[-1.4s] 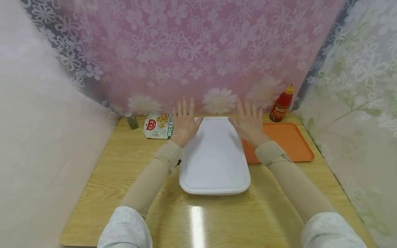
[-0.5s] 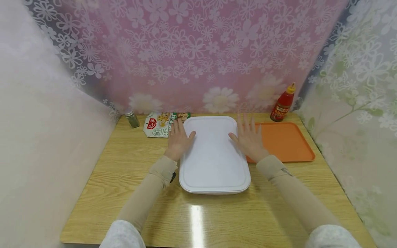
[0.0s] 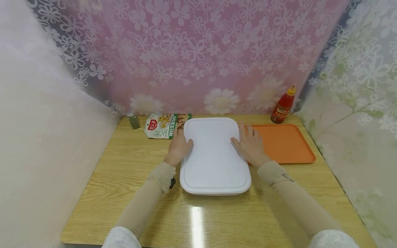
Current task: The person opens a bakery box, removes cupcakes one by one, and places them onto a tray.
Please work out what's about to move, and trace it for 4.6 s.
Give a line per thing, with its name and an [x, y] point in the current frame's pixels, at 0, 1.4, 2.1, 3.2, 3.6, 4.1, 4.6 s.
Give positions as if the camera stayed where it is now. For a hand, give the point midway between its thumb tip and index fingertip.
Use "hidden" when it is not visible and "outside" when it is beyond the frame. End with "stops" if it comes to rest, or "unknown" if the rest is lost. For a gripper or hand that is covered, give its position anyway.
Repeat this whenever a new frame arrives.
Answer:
white plastic box lid: [214, 154] [211, 152] [188, 146] [143, 157] [134, 165] [132, 173] [132, 177]
left hand: [191, 135] [187, 137] [164, 132] [122, 145] [114, 150] [112, 156] [113, 161]
right hand: [240, 130] [241, 135] [218, 126] [177, 137] [167, 145] [160, 162] [158, 167]

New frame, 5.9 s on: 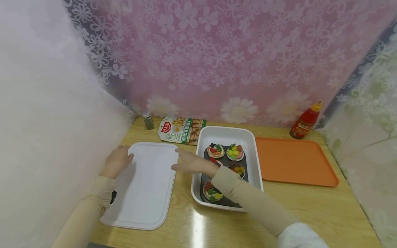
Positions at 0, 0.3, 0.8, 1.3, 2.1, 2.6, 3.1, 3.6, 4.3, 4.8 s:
cupcake with yellow and green fruit: [235, 153] [235, 153] [235, 153] [235, 153] [235, 152] [235, 153] [236, 152] [236, 152] [241, 144] [259, 134]
left hand: [136, 152] [161, 139] [193, 137] [205, 142] stops
right hand: [178, 157] [203, 142] [239, 143] [240, 147] [236, 150] [237, 152] [238, 152] [238, 153] [242, 144] [258, 133]

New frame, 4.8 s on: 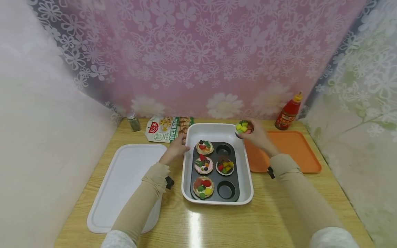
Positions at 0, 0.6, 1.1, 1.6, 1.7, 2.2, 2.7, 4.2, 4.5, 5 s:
cupcake with yellow and green fruit: [244, 128] [253, 130] [251, 132] stops
right hand: [244, 127] [254, 128] [253, 129] [252, 130] [252, 130] [253, 129] [254, 121] [224, 160] [223, 162] [224, 165]

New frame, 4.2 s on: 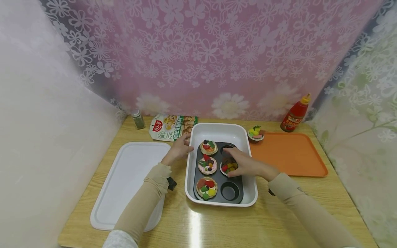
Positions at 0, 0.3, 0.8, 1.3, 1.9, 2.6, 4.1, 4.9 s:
chocolate cupcake with fruit: [229, 167] [229, 167] [229, 167] [229, 167] [229, 166] [230, 164] [270, 139] [276, 135]
right hand: [229, 161] [228, 163] [228, 166] [229, 164] [229, 164] [230, 162] [268, 139] [278, 133]

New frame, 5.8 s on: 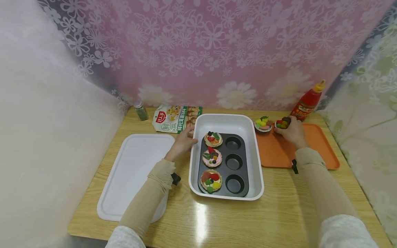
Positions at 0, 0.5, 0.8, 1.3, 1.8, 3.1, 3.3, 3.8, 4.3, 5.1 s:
cream cupcake with berries and leaf: [213, 139] [213, 139] [213, 139] [213, 139] [213, 139] [212, 139] [212, 139] [212, 138] [214, 133] [236, 125]
right hand: [286, 122] [288, 113] [275, 107] [234, 120] [219, 128] [213, 139] [214, 138] [215, 137] [217, 133] [238, 124]

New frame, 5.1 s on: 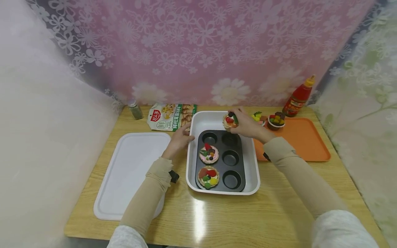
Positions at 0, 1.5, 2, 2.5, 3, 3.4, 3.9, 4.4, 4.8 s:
cream cupcake with berries and leaf: [231, 121] [297, 113] [295, 118] [295, 121] stops
right hand: [232, 120] [301, 111] [300, 117] [301, 118] [299, 107] [261, 111] [228, 128] [217, 141] [212, 151]

